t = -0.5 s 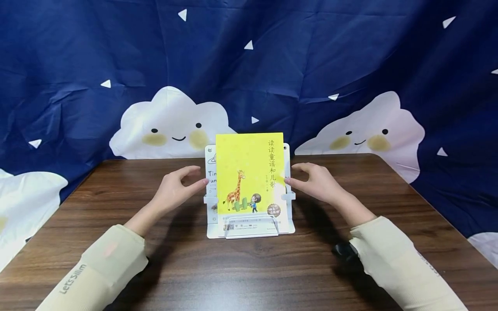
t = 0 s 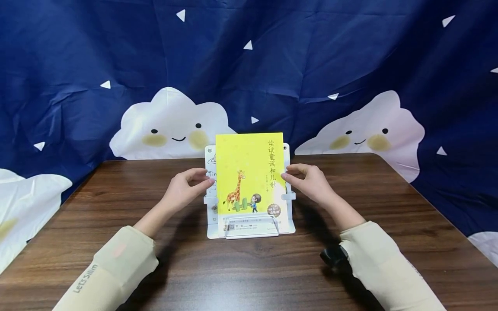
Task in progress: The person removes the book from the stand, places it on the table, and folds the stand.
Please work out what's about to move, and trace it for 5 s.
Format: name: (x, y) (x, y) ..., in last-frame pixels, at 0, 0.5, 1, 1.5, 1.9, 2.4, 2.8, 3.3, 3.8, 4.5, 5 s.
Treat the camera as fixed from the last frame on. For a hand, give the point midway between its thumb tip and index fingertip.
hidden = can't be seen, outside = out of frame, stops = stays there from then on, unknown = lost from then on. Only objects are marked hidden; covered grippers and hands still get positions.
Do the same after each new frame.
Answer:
yellow picture book: (251, 181) (251, 181) (251, 182) (251, 182) (251, 182) (251, 182) (250, 180) (249, 176) (248, 169) (248, 155) (249, 144)
left hand: (217, 176) (219, 178) (221, 180) (223, 182) (224, 182) (224, 182) (224, 180) (222, 176) (221, 169) (221, 156) (220, 146)
right hand: (289, 172) (291, 173) (289, 175) (289, 175) (289, 175) (288, 174) (288, 172) (287, 169) (287, 162) (287, 150) (289, 140)

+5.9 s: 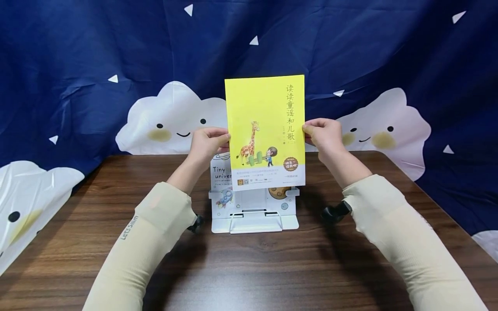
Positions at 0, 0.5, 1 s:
yellow picture book: (266, 135) (285, 138) (304, 145)
left hand: (236, 134) (254, 138) (271, 144)
right hand: (308, 127) (327, 129) (344, 133)

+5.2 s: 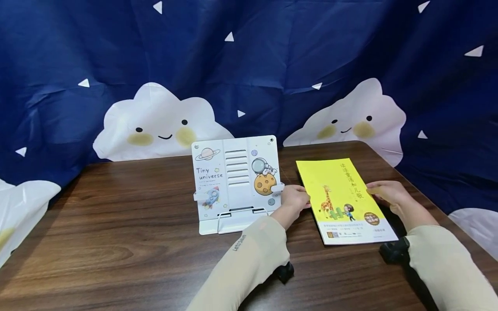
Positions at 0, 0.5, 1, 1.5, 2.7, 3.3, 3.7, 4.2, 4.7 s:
left hand: (314, 195) (314, 196) (313, 197) (313, 198) (321, 192) (317, 185) (305, 178) (281, 174) (257, 174)

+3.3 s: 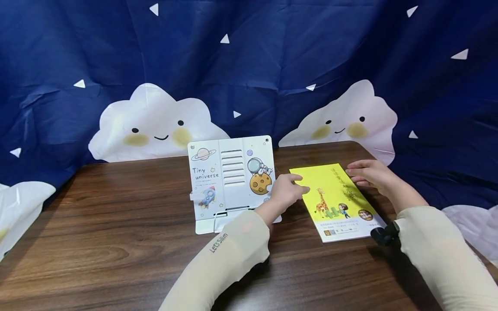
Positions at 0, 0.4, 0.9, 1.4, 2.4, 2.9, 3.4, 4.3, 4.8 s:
left hand: (311, 183) (300, 177) (276, 173) (252, 173) (214, 176) (198, 177) (197, 179) (202, 182) (203, 183)
right hand: (351, 168) (341, 165) (326, 165) (309, 166) (289, 167) (283, 171) (277, 173) stops

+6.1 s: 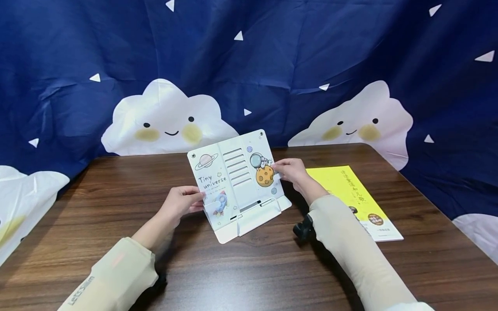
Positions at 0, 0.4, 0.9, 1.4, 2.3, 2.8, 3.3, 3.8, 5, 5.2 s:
white folding book stand: (239, 183) (240, 183) (239, 186) (241, 189) (242, 191) (244, 193) (245, 194) (247, 195) stops
left hand: (213, 194) (214, 199) (220, 207) (225, 213) (240, 222) (250, 225) (256, 224) (264, 225) (276, 225) (276, 225)
right hand: (278, 166) (276, 164) (272, 162) (268, 162) (260, 161) (254, 161) (251, 162) (247, 162) (242, 164) (241, 164)

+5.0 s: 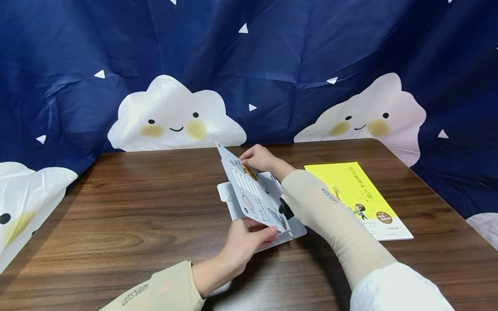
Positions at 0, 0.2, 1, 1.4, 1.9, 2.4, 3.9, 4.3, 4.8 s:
left hand: (281, 226) (282, 225) (279, 228) (274, 231) (263, 232) (248, 219) (244, 202) (245, 204) (243, 207)
right hand: (247, 162) (246, 161) (246, 160) (249, 157) (250, 163) (254, 171) (268, 216) (271, 219) (273, 221)

